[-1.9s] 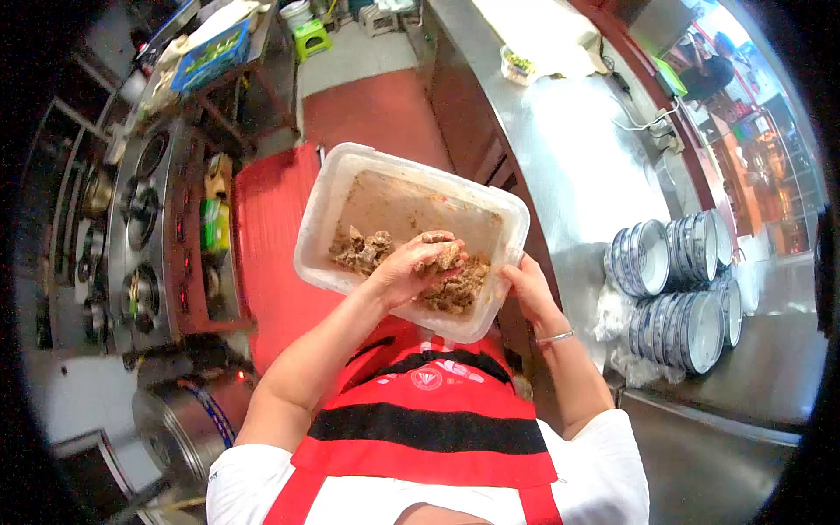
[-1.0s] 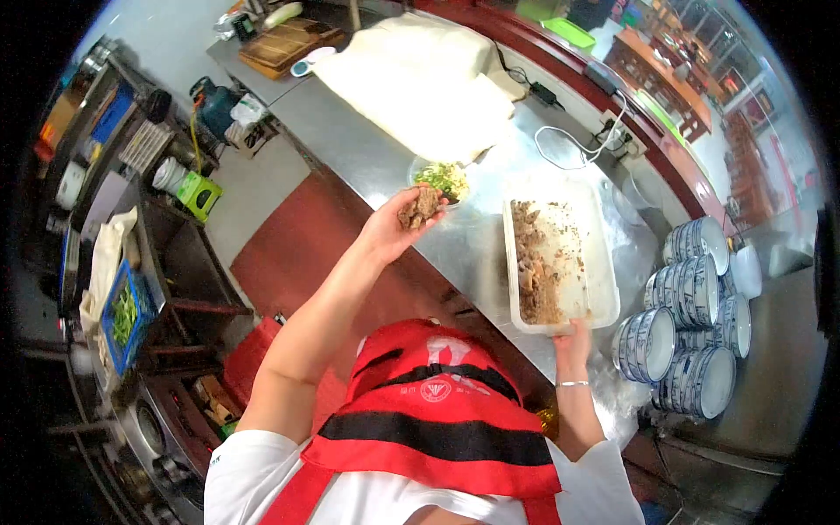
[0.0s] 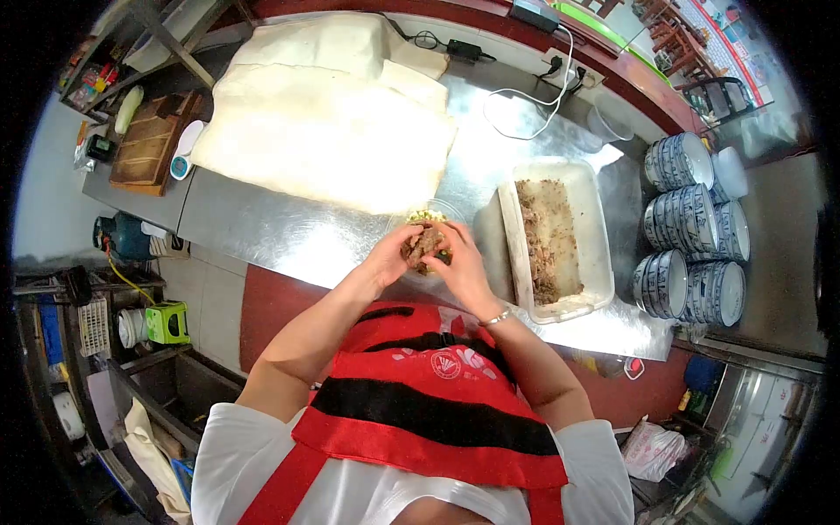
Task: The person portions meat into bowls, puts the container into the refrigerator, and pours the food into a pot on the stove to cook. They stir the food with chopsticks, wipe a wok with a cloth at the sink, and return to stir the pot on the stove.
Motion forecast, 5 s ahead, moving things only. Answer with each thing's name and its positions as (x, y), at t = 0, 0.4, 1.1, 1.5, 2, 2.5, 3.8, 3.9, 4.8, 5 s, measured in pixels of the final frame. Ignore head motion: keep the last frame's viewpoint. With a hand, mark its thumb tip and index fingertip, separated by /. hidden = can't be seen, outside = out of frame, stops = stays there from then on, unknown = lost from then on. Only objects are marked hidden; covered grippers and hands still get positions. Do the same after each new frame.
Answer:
handful of cooked meat: (425, 245) (433, 236) (437, 233) (437, 236) (432, 240) (430, 241) (424, 236) stops
left hand: (418, 228)/(430, 227) (421, 233)/(429, 218) (440, 239)/(438, 222) (430, 232)/(433, 223) (436, 243)/(434, 230) (433, 245)/(433, 236) (449, 279)/(452, 270) (450, 279)/(453, 270) (410, 263)/(410, 254) (405, 263)/(403, 252)
right hand: (433, 257)/(438, 223) (453, 238)/(448, 225) (452, 239)/(449, 229) (455, 235)/(447, 230) (451, 234)/(449, 234) (449, 237)/(447, 230) (538, 277)/(536, 252) (534, 274)/(534, 252) (475, 236)/(471, 222) (455, 232)/(450, 222)

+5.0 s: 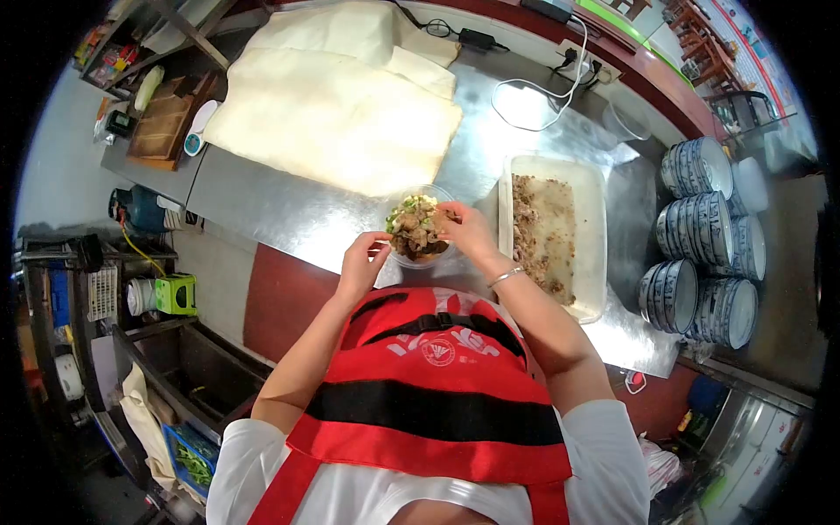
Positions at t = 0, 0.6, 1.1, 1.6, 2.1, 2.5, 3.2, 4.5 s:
left hand: (388, 249)/(388, 238) (417, 229)/(409, 208) (417, 220)/(415, 219) (432, 231)/(431, 232) (422, 239)/(422, 234) (423, 237)/(422, 230) (424, 226)/(425, 227) (422, 221)/(426, 227)
right hand: (441, 221)/(438, 211) (453, 209)/(443, 196) (549, 256)/(543, 248) (512, 266)/(514, 252) (435, 243)/(439, 232) (433, 241)/(437, 234) (435, 223)/(439, 228) (438, 220)/(435, 226)

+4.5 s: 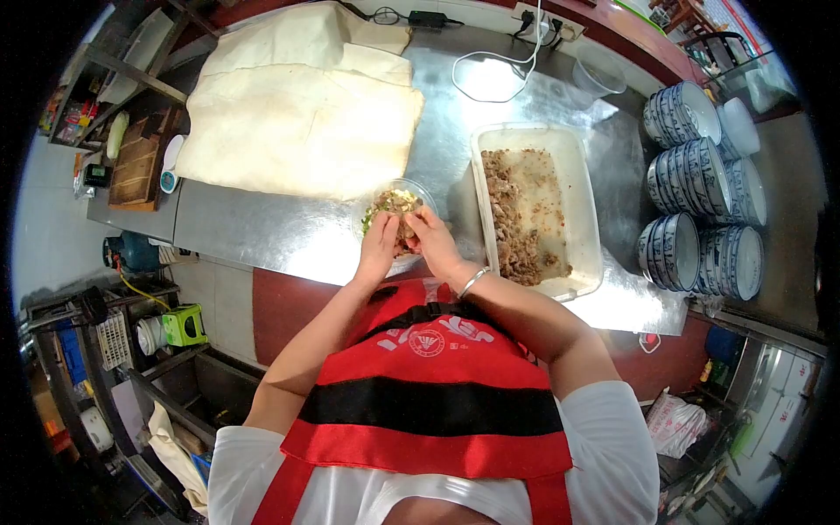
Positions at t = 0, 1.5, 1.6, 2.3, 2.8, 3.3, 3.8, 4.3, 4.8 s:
left hand: (393, 218)/(399, 224) (400, 220)/(394, 217) (398, 220)/(394, 218) (380, 244)/(383, 229) (398, 256)/(401, 246) (386, 263)/(390, 256) (397, 242)/(395, 225) (387, 258)/(388, 248) (361, 267)/(362, 256)
right hand: (409, 215)/(408, 221) (409, 227)/(410, 224) (409, 228)/(408, 228) (521, 223)/(518, 221) (516, 276)/(519, 252) (502, 289)/(501, 274) (508, 280)/(506, 271) (533, 237)/(529, 225) (410, 208)/(409, 200)

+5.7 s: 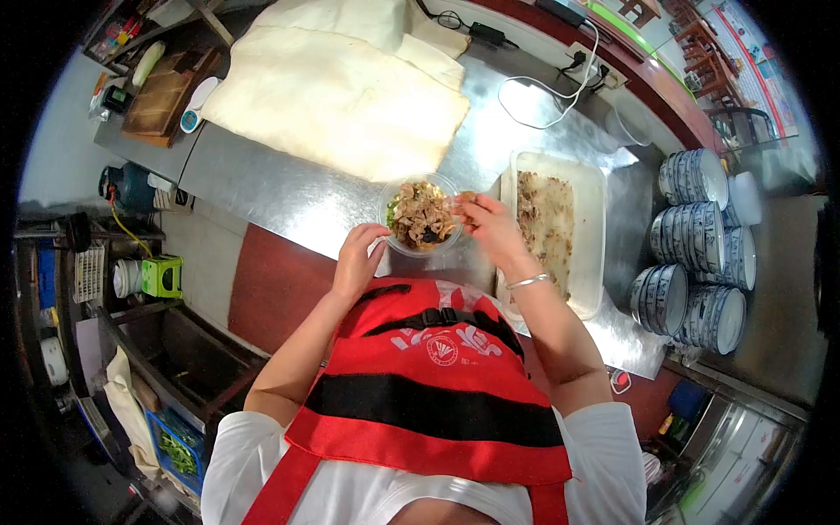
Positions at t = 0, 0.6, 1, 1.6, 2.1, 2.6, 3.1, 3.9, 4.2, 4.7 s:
white plastic meat tub: (553, 234) (553, 234) (553, 234) (553, 234) (553, 234) (553, 234) (563, 271) (552, 269) (552, 272) (552, 276)
left hand: (385, 243)/(386, 233) (415, 222)/(418, 211) (440, 255)/(435, 252) (529, 321)/(542, 309) (503, 325)/(509, 321) (438, 326)/(442, 320) (450, 278)/(460, 267) (526, 306)/(534, 294) (529, 308)/(534, 300) (522, 320)/(531, 312)
right hand: (467, 205)/(458, 202) (567, 273)/(563, 268) (578, 291)/(583, 282) (584, 306)/(588, 295) (576, 333)/(569, 333) (542, 305)/(536, 305) (554, 350)/(550, 340) (536, 363)/(535, 351) stops

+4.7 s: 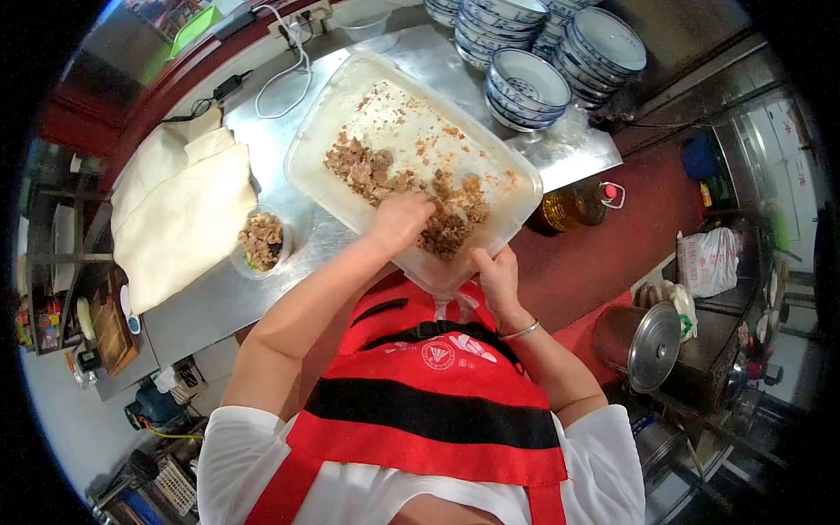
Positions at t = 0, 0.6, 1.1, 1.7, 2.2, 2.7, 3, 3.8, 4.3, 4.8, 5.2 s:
white plastic meat tub: (412, 171) (418, 159) (423, 150) (426, 145) (426, 143) (432, 145) (434, 146) (440, 133) (433, 128) (447, 115) (439, 116)
left hand: (426, 227)/(426, 214) (408, 203)/(412, 182) (417, 186)/(418, 183) (419, 210)/(421, 192) (425, 187)/(428, 182) (270, 246)/(269, 236) (257, 241)/(262, 228) (278, 207)/(273, 203) (348, 145)/(348, 142) (364, 101)/(363, 98) (375, 105)/(378, 98)
right hand: (477, 251)/(474, 243) (480, 234)/(480, 230) (486, 223)/(483, 219) (490, 217)/(488, 211) (498, 210)/(495, 204) (509, 202)/(506, 196) (509, 202)/(506, 199) (501, 211)/(498, 208) (470, 220)/(472, 219) (460, 200)/(465, 198) (454, 196)/(459, 195)

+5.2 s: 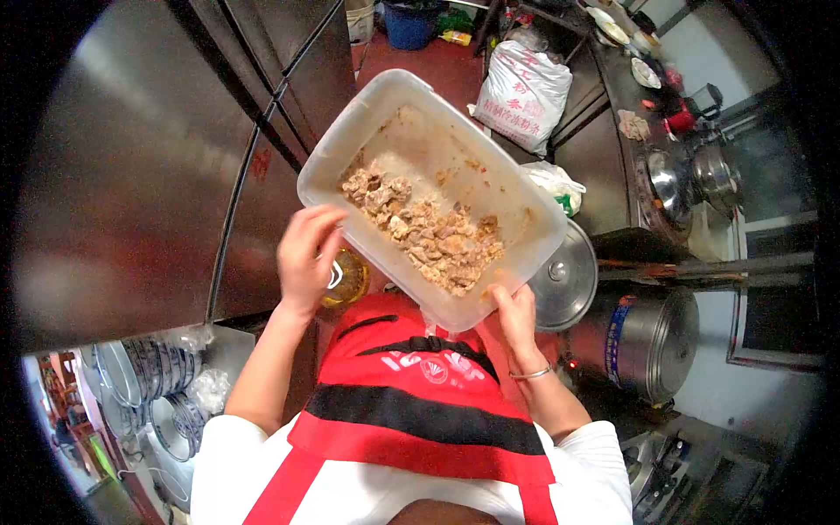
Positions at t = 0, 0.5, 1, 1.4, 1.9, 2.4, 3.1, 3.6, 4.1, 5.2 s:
white plastic meat tub: (430, 201) (435, 215) (433, 229) (435, 244) (426, 246) (433, 250) (428, 243) (418, 233) (422, 221) (537, 336)
stainless steel refrigerator door: (138, 197) (138, 197) (138, 197) (138, 197) (138, 197) (138, 197) (138, 197) (138, 197) (61, 336) outside
left hand: (339, 231)/(341, 216) (426, 244)/(423, 239) (443, 255)/(438, 256) (462, 252)/(463, 246) (475, 275)/(473, 266) (462, 250)/(487, 265) (495, 283)/(510, 259) (417, 261)/(418, 245) (158, 223)/(165, 213) (336, 512)/(328, 500)
right hand: (494, 286)/(493, 280) (492, 293)/(491, 284) (490, 300)/(487, 293) (491, 310)/(487, 303) (501, 304)/(496, 296) (511, 300)/(505, 292) (514, 294)/(506, 286) (509, 284)/(502, 278) (512, 275)/(505, 270) (583, 322)/(571, 320)

